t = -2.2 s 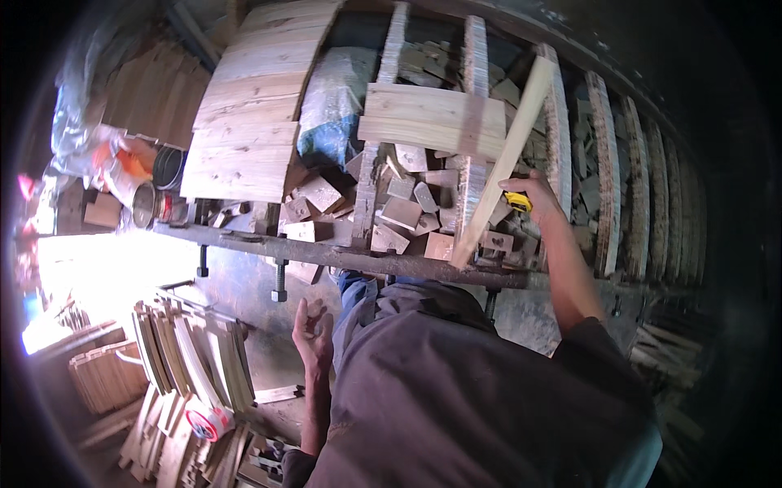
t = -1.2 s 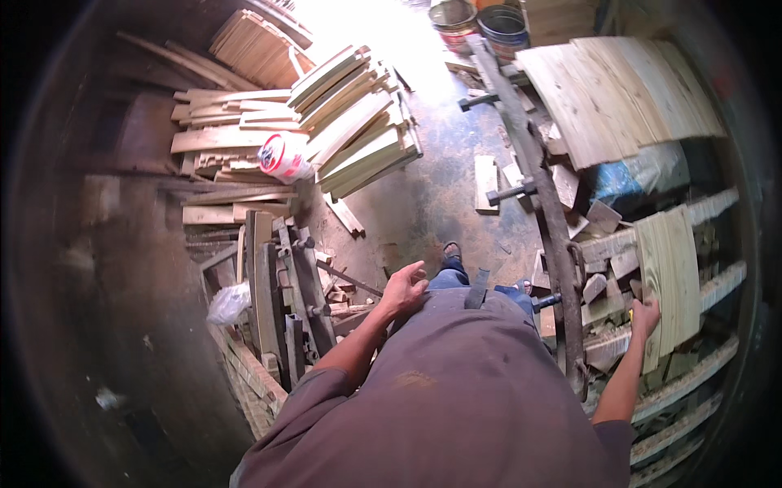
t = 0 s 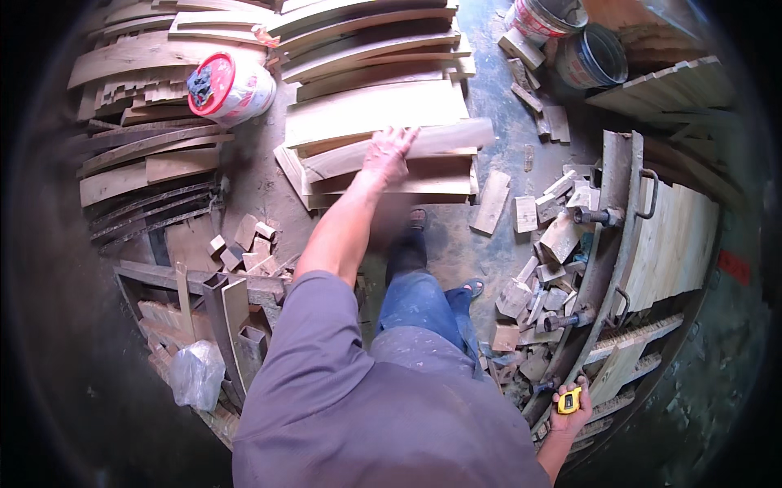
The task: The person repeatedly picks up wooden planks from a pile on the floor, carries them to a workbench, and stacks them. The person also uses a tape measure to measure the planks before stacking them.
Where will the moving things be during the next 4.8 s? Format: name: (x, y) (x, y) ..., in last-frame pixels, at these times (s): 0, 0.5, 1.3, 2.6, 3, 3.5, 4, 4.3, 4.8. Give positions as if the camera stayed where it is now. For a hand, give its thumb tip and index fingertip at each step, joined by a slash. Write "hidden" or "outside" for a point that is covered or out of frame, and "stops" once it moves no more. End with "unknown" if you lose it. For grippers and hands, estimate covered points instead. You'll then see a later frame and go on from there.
yellow tape measure: (568, 400) (548, 393) (515, 394) (539, 430) (542, 440) (571, 455) (553, 424) (553, 404) (570, 389)
wide yellowish plank: (374, 112) (374, 116) (359, 99) (607, 388) (605, 398) (624, 419) (635, 412) (650, 371) (644, 363)
long narrow pinkish plank: (397, 148) (402, 170) (402, 170) hidden hidden hidden hidden hidden hidden
left hand: (395, 158)/(412, 130) (399, 144)/(397, 107) (380, 98)/(387, 84) (612, 350)/(618, 337) (642, 328)/(641, 325) (643, 385)/(638, 390) (650, 381)/(645, 384) (652, 354)/(650, 351) (632, 360)/(644, 364)
right hand: (588, 387)/(582, 378) (566, 380)/(559, 371) (531, 381)/(526, 372) (549, 424)/(553, 415) (549, 435)/(553, 428) (569, 447)/(582, 450) (554, 417)/(563, 417) (562, 398)/(564, 396) (579, 383)/(575, 380)

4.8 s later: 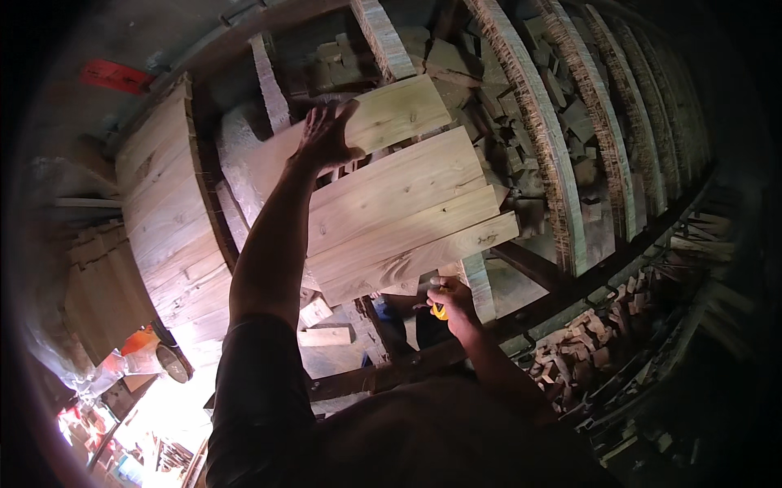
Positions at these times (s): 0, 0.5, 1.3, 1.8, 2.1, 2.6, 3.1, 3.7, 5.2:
yellow tape measure: (440, 310) (422, 294) (419, 296) (401, 278) (417, 289) hidden hidden (423, 363) (348, 457)
narrow plank with dark swirling grain: (413, 261) (411, 264) (412, 263) (399, 243) (403, 244) (393, 243) (424, 279) (409, 302) (409, 302)
narrow pale plank: (401, 233) (401, 233) (401, 233) (401, 233) (390, 216) (386, 217) (412, 252) (397, 276) (397, 276)
wide pale plank with small knots: (389, 190) (389, 190) (383, 192) (376, 171) stops
wide yellowish plank: (342, 132) (350, 146) (359, 140) (348, 117) stops
left hand: (358, 154)/(354, 100) (329, 167)/(302, 147) (286, 186)/(284, 172) (281, 188)/(269, 178) (299, 227)/(297, 222) (304, 237)/(305, 232) (341, 287)/(341, 283) (321, 397)/(301, 388) (334, 459)/(337, 455)
right hand: (429, 291)/(432, 282) (419, 273)/(419, 276) (412, 271)/(414, 275) (394, 252)/(396, 256) (406, 263)/(410, 267) (491, 199)/(492, 185) (509, 238)/(516, 212) (419, 371)/(397, 350) (352, 460)/(342, 445)

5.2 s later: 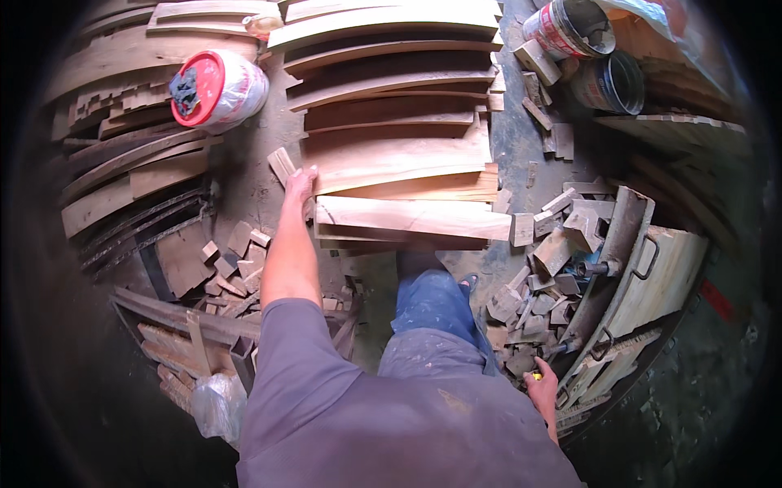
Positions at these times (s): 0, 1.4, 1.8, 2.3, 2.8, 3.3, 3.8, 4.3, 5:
yellow tape measure: (535, 376) (512, 375) (511, 396) (528, 379) (529, 339) (505, 357) (507, 368) (508, 355) (506, 360)
wide cream plank: (397, 161) (484, 298) (517, 301) (608, 299) (630, 296) stops
narrow plank with orange grain: hidden hidden hidden hidden hidden (388, 34) (380, 28) (400, 62) (394, 55)
left hand: (315, 168)/(313, 170) (463, 344)/(474, 322) (515, 340)/(518, 322) (604, 344)/(615, 328) (440, 285)/(427, 253) (375, 109)/(358, 69) (375, 36)/(385, 4) (396, 93)/(421, 51) (394, 182)/(388, 164)
right hand: (526, 376)/(537, 360) (502, 385)/(495, 368) (507, 393)/(505, 379) (547, 370)/(549, 361) (542, 326)/(539, 321) (516, 338)/(513, 330) (517, 349)/(516, 340) (514, 337)/(513, 327) (512, 337)/(514, 327)

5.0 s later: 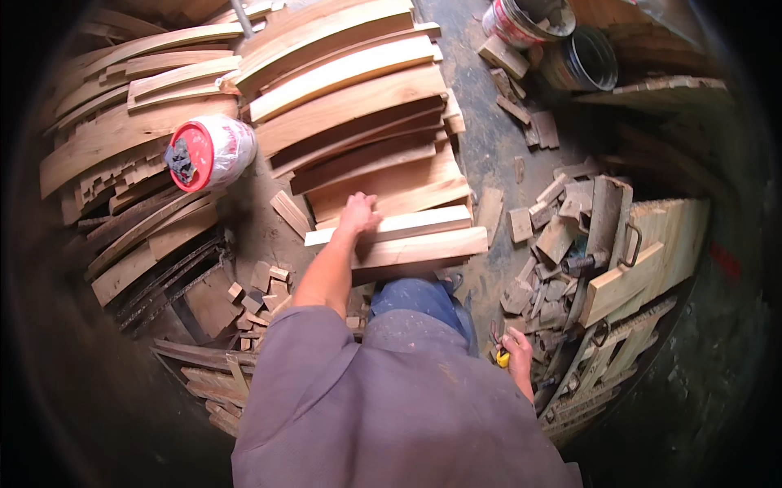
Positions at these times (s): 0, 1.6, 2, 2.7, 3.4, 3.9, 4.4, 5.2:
yellow tape measure: (502, 357) (502, 246) (555, 345) (532, 435) (546, 421) (572, 403) (582, 386) (579, 382)
narrow light wooden plank: (389, 226) (400, 219) (507, 316) (560, 436) (595, 398) (609, 378) (615, 361) (615, 361)
left hand: (380, 213)/(374, 196) (301, 210)/(290, 208) (365, 251)/(355, 221) (590, 369)/(609, 371) (627, 344)/(623, 353) (630, 340)/(624, 340) (626, 328)/(631, 317) (604, 353)/(619, 352)
right hand: (505, 336)/(507, 326) (508, 222)/(508, 207) (569, 337)/(584, 318) (537, 437)/(554, 429) (554, 422)/(557, 419) (582, 401)/(581, 400) (592, 381)/(592, 380) (578, 378)/(591, 377)

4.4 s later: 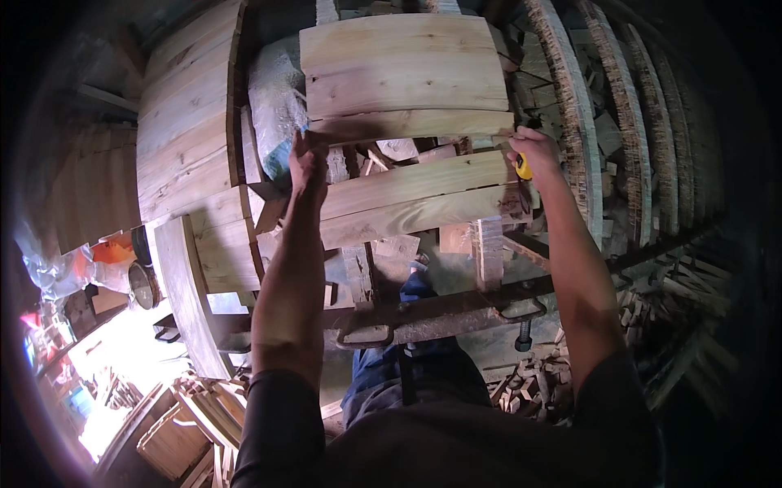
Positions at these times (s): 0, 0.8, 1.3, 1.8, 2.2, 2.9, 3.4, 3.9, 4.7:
yellow tape measure: (523, 166) (469, 221) (452, 142) (429, 28) (452, 207) (454, 313) (416, 412) (366, 417) (300, 417)
wide pale plank with small knots: (406, 87) (406, 87) (401, 47) outside stops
wide yellowish plank: (398, 40) (398, 40) (395, 14) outside outside outside stops
narrow light wooden plank: (411, 126) (416, 119) (410, 89) (387, 7) stops
left hand: (318, 142)/(305, 126) (419, 139)/(414, 93) (418, 113)/(413, 63) (399, 17)/outside (395, 27)/(395, 8) (311, 383)/(295, 375) (369, 428)/(351, 418) (332, 462)/(316, 456) (278, 446)/(275, 443)
right hand: (511, 138)/(512, 134) (462, 220)/(467, 180) (444, 113)/(445, 109) (421, 14)/(421, 15) (433, 174)/(435, 171) (431, 307)/(418, 279) (394, 417)/(383, 393) (337, 449)/(324, 427) (285, 418)/(287, 403)

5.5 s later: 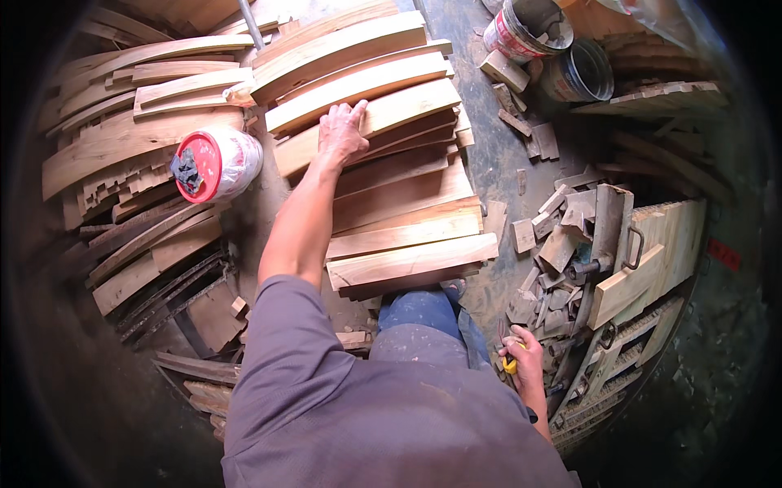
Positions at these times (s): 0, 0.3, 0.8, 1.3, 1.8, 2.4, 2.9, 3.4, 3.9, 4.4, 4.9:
yellow tape measure: (510, 364) (502, 356) (500, 340) (551, 387) (576, 412) (579, 409) (613, 381) (628, 345) (634, 336) (634, 335) (618, 359)
narrow plank with orange grain: (369, 124) (393, 184) (437, 229) (582, 398) (597, 412) (599, 409) (625, 382) (641, 349) (644, 341) stops
left hand: (360, 139)/(362, 103) (377, 163)/(402, 164) (407, 192)/(455, 204) (545, 384)/(572, 360) (546, 358)/(568, 335) (595, 360)/(607, 352) stops
right hand: (509, 343)/(512, 328) (500, 337)/(503, 321) (493, 328)/(496, 308) (565, 383)/(571, 350) (582, 417)/(601, 393) (590, 411)/(590, 406) (622, 381)/(621, 379) (636, 345)/(635, 343) (641, 337)/(640, 336) (642, 336)/(640, 336) (626, 354)/(625, 351)

